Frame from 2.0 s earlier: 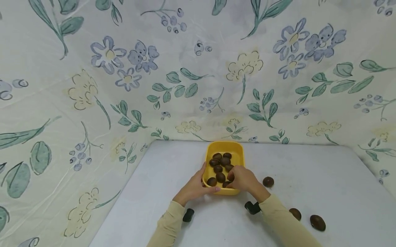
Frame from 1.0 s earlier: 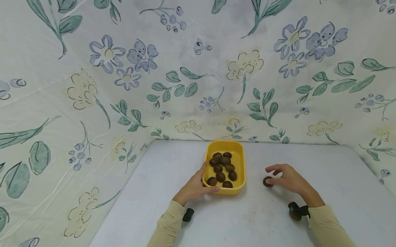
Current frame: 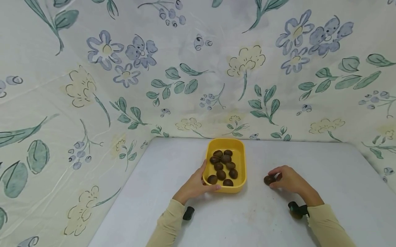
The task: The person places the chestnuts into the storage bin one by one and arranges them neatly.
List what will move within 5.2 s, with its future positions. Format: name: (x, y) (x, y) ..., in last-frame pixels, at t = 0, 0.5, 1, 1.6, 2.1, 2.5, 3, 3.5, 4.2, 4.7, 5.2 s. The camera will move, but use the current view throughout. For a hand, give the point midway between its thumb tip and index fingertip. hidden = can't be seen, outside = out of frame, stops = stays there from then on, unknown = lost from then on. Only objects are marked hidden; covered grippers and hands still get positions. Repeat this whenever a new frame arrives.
brown chestnut: (269, 180) (268, 174) (264, 165) (253, 157) (247, 155) (243, 153) (237, 152) (236, 155) stops
right hand: (258, 180) (255, 174) (252, 166) (243, 157) (236, 154) (232, 152) (226, 152) (225, 155) (226, 158) (227, 158) (228, 150)

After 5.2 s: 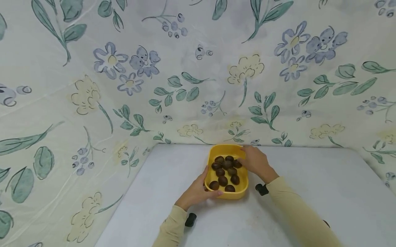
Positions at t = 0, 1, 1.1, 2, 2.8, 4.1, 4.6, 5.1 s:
large dark brown chestnut: (327, 224) (327, 224) (327, 224) (321, 225) (301, 196) (245, 170) (230, 169) (220, 168)
right hand: (229, 155) (283, 182) (289, 188) (306, 224) (288, 197) (233, 170) (220, 169) (210, 169)

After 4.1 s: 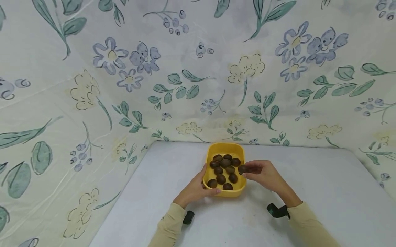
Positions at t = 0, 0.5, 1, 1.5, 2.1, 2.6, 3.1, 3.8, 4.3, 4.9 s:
large dark brown chestnut: (243, 169) (228, 168) (219, 167) (213, 172) (212, 176) stops
right hand: (232, 169) (219, 168) (209, 168) (204, 172) (203, 175) (203, 176) (210, 165) (247, 173) (270, 186) (277, 200)

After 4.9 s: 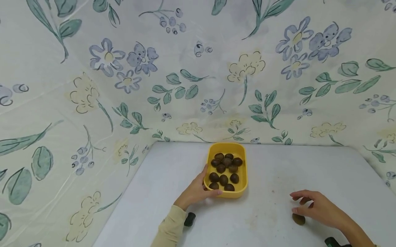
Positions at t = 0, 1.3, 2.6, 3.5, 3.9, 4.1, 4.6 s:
light brown chestnut: (299, 219) (296, 214) (275, 188) (248, 169) (237, 167) (232, 166) (227, 167)
right hand: (279, 201) (284, 213) (264, 189) (238, 169) (228, 167) (223, 166) (218, 167)

